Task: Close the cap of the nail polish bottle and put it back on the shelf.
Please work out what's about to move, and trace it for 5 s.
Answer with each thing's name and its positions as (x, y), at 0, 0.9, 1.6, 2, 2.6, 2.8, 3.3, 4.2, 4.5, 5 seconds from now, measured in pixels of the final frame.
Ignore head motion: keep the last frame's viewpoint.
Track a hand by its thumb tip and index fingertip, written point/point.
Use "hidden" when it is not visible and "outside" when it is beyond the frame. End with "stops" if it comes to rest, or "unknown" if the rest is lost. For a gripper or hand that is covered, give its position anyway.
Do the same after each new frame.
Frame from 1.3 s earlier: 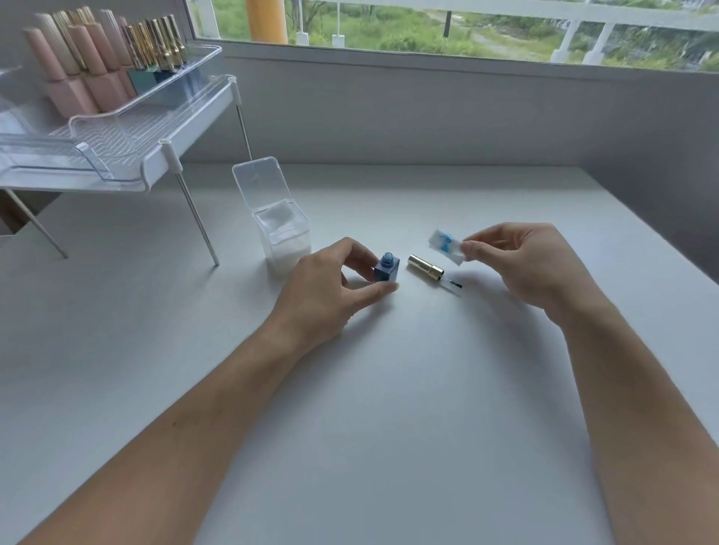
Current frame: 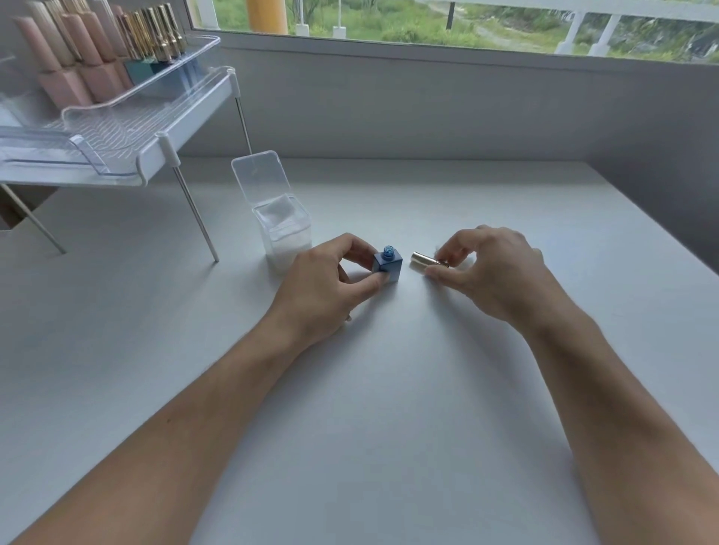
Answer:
blue nail polish bottle: (388, 265) (394, 269) (395, 269) (391, 267) (388, 266) (384, 262) (372, 259) (375, 256) stops
gold nail polish cap with brush: (425, 263) (434, 210) (425, 218) (412, 234) (420, 247) (408, 248) (401, 253) (397, 244) (395, 245) (398, 227)
left hand: (383, 275)/(375, 266) (385, 279)/(381, 267) (387, 279)/(382, 267) (382, 276)/(382, 263) (377, 276)/(381, 258) (371, 271)/(377, 253) (363, 269)/(369, 249) stops
right hand: (426, 262)/(440, 263) (439, 214)/(432, 222) (426, 225)/(425, 229) (416, 243)/(413, 243) (412, 240)/(435, 265) (412, 223)/(432, 247) (415, 232)/(432, 271) (409, 233)/(424, 253) (412, 237)/(408, 238) (398, 257)/(403, 243)

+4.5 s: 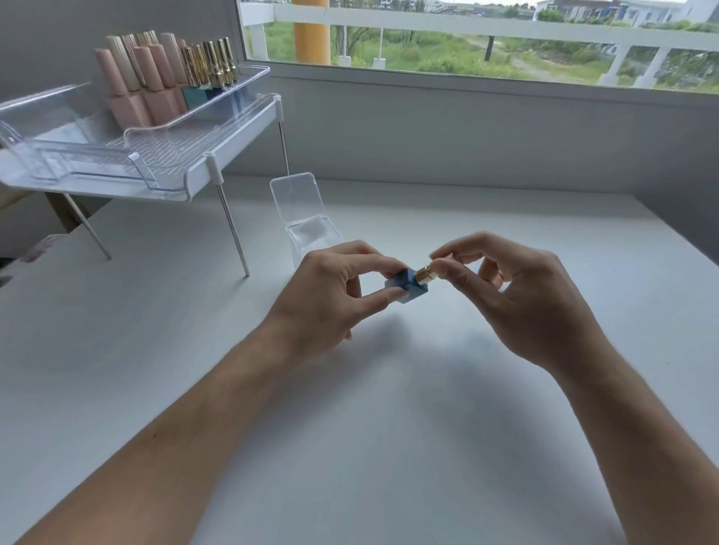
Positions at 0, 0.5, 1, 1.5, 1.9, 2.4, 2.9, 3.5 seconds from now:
blue nail polish bottle: (407, 285) (410, 284) (405, 294) (374, 266) (214, 90) (186, 83) (207, 112) (211, 108)
gold nail polish cap with brush: (428, 273) (432, 255) (423, 259) (402, 227) (241, 21) (185, 29) (200, 73) (206, 71)
left hand: (392, 291)/(399, 274) (392, 289)/(400, 272) (388, 296)/(397, 278) (215, 314)/(224, 301) (172, 313)/(153, 273) (164, 308)/(146, 264) (164, 308)/(147, 260) (164, 306)/(147, 258)
right hand: (446, 266)/(442, 266) (431, 285)/(436, 271) (417, 295)/(416, 286) (392, 270)/(392, 260) (231, 85)/(244, 75) (179, 70)/(200, 66) (198, 101)/(215, 91) (200, 102)/(231, 91)

